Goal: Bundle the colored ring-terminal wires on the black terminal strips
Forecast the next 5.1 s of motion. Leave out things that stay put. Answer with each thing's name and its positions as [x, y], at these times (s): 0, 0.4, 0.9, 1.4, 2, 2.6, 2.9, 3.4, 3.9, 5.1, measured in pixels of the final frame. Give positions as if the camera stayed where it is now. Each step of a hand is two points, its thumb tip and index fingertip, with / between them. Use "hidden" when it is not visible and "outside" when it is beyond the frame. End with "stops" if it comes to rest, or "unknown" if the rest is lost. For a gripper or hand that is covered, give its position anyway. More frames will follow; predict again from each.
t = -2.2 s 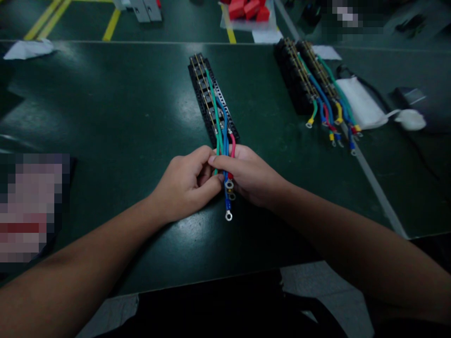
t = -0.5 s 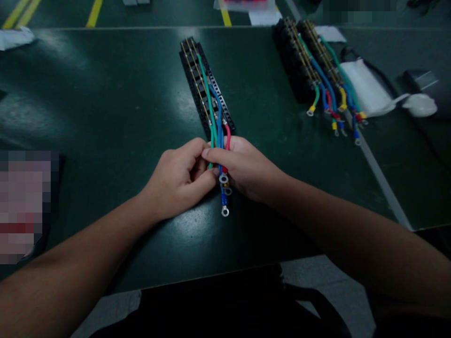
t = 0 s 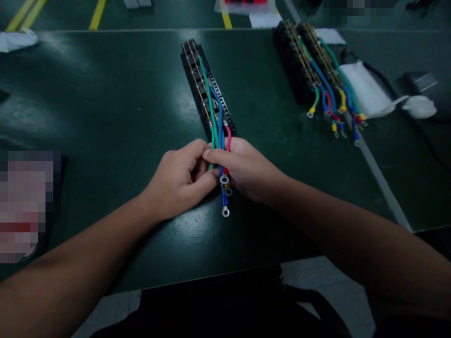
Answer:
black terminal strip with colored wires: [214, 106] [212, 106] [209, 106] [207, 108] stops

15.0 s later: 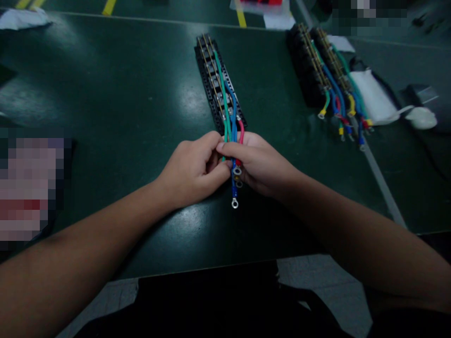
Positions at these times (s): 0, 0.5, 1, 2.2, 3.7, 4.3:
right hand: [211, 149]/[219, 152] [211, 149]/[219, 151] [210, 150]/[219, 153] [213, 148]/[219, 151] [216, 134]/[224, 139] [213, 140]/[221, 147]

